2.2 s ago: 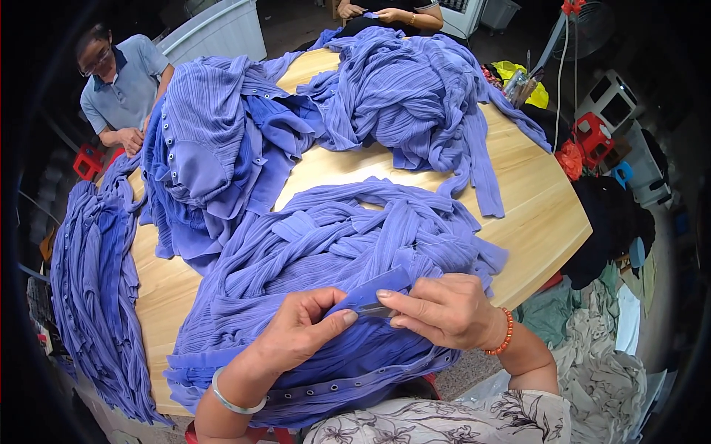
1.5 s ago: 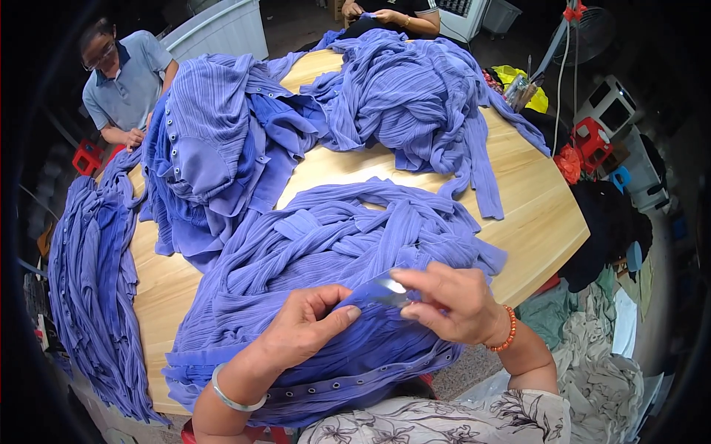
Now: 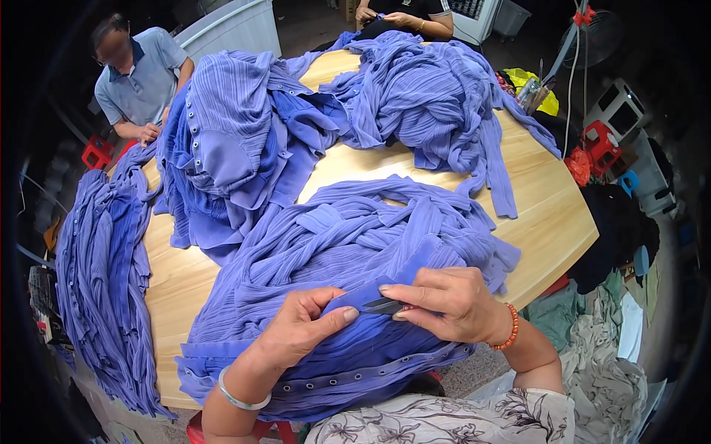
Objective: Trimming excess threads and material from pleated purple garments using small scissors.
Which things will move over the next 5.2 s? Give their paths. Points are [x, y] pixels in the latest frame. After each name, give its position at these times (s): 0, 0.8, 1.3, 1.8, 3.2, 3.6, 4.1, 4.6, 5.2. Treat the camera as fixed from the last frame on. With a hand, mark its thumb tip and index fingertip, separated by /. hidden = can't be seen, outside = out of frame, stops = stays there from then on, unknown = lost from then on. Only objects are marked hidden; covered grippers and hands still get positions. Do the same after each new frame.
red-handled thread snips: [391, 306] [389, 305] [393, 288] [373, 313] [377, 299] [367, 298] [370, 297] [354, 326] [351, 333]
purple pleated garment: [355, 286] [347, 291] [338, 298] [339, 294] [334, 296] [329, 303] [318, 306] [321, 306] [325, 308]
left hand: [355, 311]/[364, 307] [358, 319]/[366, 315] [335, 326]/[343, 320] [333, 321]/[344, 318] [334, 323]/[348, 319] [324, 337]/[328, 326] [311, 337]/[320, 332] [309, 337]/[319, 333] [313, 344]/[319, 338]
right hand: [404, 317]/[386, 289] [377, 327]/[374, 289] [387, 302]/[384, 290] [385, 330]/[368, 297] [377, 326]/[365, 284] [360, 318]/[365, 302] [367, 311]/[365, 293] [366, 336]/[344, 308] [364, 341]/[342, 313]

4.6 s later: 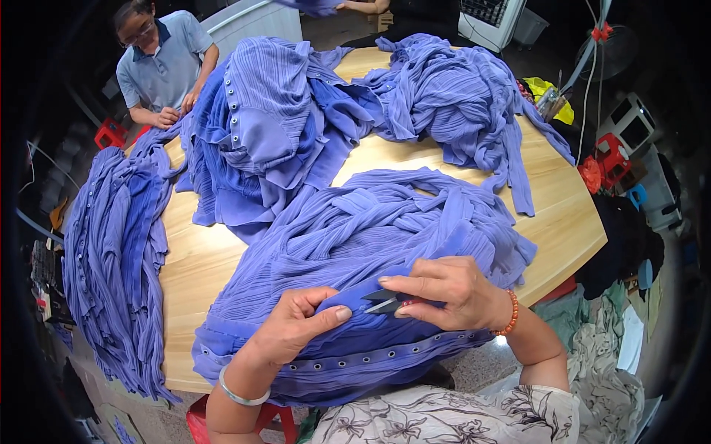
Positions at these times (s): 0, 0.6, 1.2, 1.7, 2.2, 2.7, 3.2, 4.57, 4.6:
red-handled thread snips: [392, 302] [389, 308] [394, 302] [392, 300] [389, 298] [386, 285] [370, 292] [361, 303] [362, 304]
purple pleated garment: [360, 281] [365, 283] [365, 282] [362, 283] [358, 280] [346, 291] [334, 287] [339, 286] [339, 285]
left hand: [347, 312]/[355, 310] [351, 319]/[355, 314] [351, 319]/[355, 312] [349, 318]/[354, 314] [352, 317]/[357, 311] [327, 326]/[328, 320] [325, 312]/[336, 311] [317, 300]/[338, 304] [318, 300]/[338, 304]
right hand: [402, 313]/[384, 282] [400, 317]/[382, 287] [404, 313]/[388, 283] [402, 312]/[386, 284] [398, 318]/[381, 280] [380, 303]/[382, 289] [378, 310]/[366, 269] [378, 313]/[363, 283] [379, 315]/[363, 286]

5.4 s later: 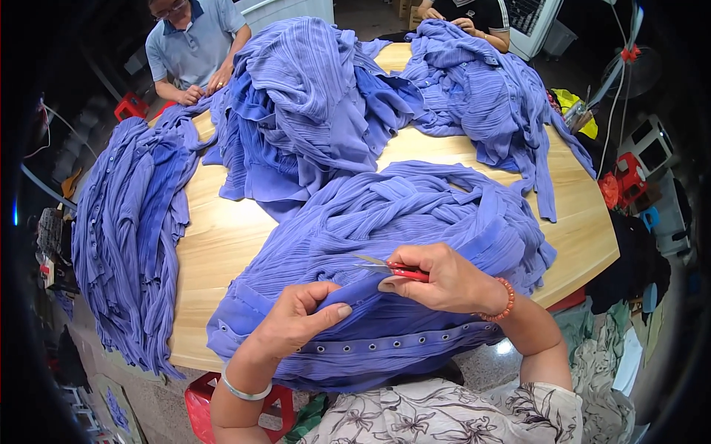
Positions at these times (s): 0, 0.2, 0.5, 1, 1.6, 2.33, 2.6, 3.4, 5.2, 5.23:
red-handled thread snips: [394, 269] [397, 268] [379, 294] [371, 293] [376, 293] [381, 290] [372, 295] [370, 283] [351, 295] [349, 294]
purple pleated garment: [364, 280] [363, 278] [360, 272] [360, 269] [360, 269] [362, 268] [363, 268] [398, 246] [383, 253] [384, 253]
left hand: [350, 308]/[353, 307] [346, 300]/[355, 300] [331, 290]/[351, 290] [332, 291]/[354, 294] [332, 291]/[353, 295] [331, 289]/[350, 296] [330, 292]/[348, 300] [326, 292]/[339, 299] [306, 299]/[317, 301] [307, 299]/[318, 300]
right hand: [387, 291]/[401, 281] [386, 287]/[387, 260] [394, 305]/[376, 272] [389, 301]/[368, 277] [392, 304]/[373, 276] [397, 302]/[378, 273] [391, 303]/[371, 278] [374, 300]/[361, 261] [358, 309]/[345, 278] [358, 308]/[347, 275]

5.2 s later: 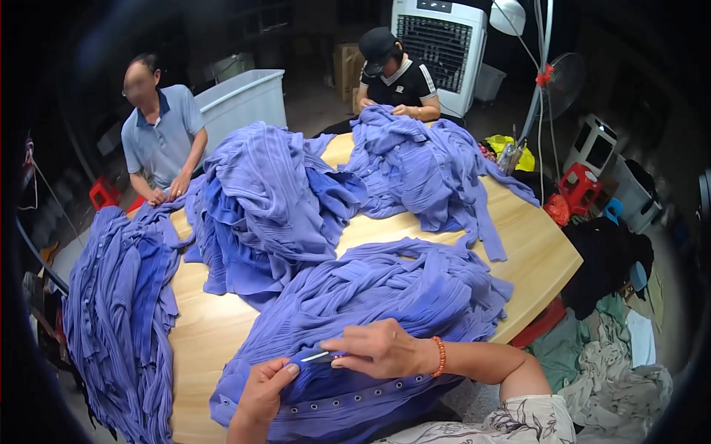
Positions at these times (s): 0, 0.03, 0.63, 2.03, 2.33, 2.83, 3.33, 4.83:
red-handled thread snips: [329, 355] [327, 354] [331, 343] [316, 353] [316, 350] [304, 360] [294, 379] [279, 378]
purple pleated garment: [350, 320] [350, 319] [313, 357] [301, 362] [299, 372] [294, 377] [283, 371] [273, 387]
left hand: [293, 366]/[303, 367] [294, 365]/[304, 366] [298, 380]/[300, 380] [289, 374]/[297, 380] [282, 392]/[285, 391] [277, 402]/[277, 399] [255, 389]/[265, 395] [250, 408]/[258, 402]
right hand: [337, 366]/[321, 342] [337, 365]/[322, 339] [325, 361]/[336, 354] [311, 375]/[305, 354] [309, 361]/[302, 355] [295, 374]/[303, 368] [305, 390]/[287, 365] [282, 392]/[268, 366]

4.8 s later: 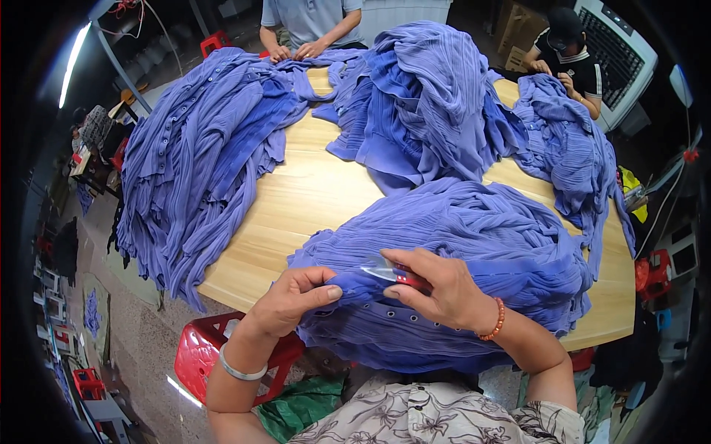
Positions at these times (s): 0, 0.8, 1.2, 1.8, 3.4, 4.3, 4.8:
red-handled thread snips: [396, 274] [373, 298] [373, 298] [379, 295] [382, 287] hidden hidden
purple pleated garment: [380, 282] [389, 273] [387, 273] [390, 272] [377, 277] [496, 261] [489, 261]
left hand: [340, 295]/[348, 291] [344, 305]/[346, 297] [346, 307]/[350, 296] [348, 307]/[351, 298] [322, 300]/[338, 298] [298, 279]/[308, 279] [287, 273]/[297, 270]
right hand: [390, 292]/[389, 256] [386, 314]/[372, 282] [388, 314]/[375, 287] [394, 309]/[384, 282] [376, 300]/[372, 267] [350, 311]/[345, 291] [344, 303]/[340, 283]

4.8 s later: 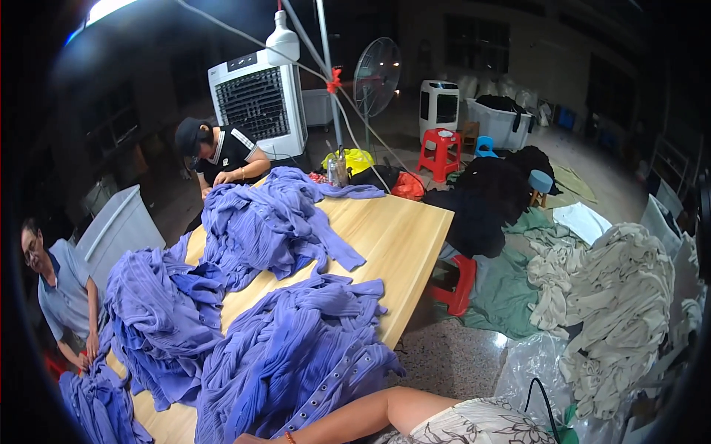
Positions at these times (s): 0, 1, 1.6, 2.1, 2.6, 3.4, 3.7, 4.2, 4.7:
purple pleated garment: [283, 366] [273, 382] outside outside outside outside outside [261, 398] [265, 389]

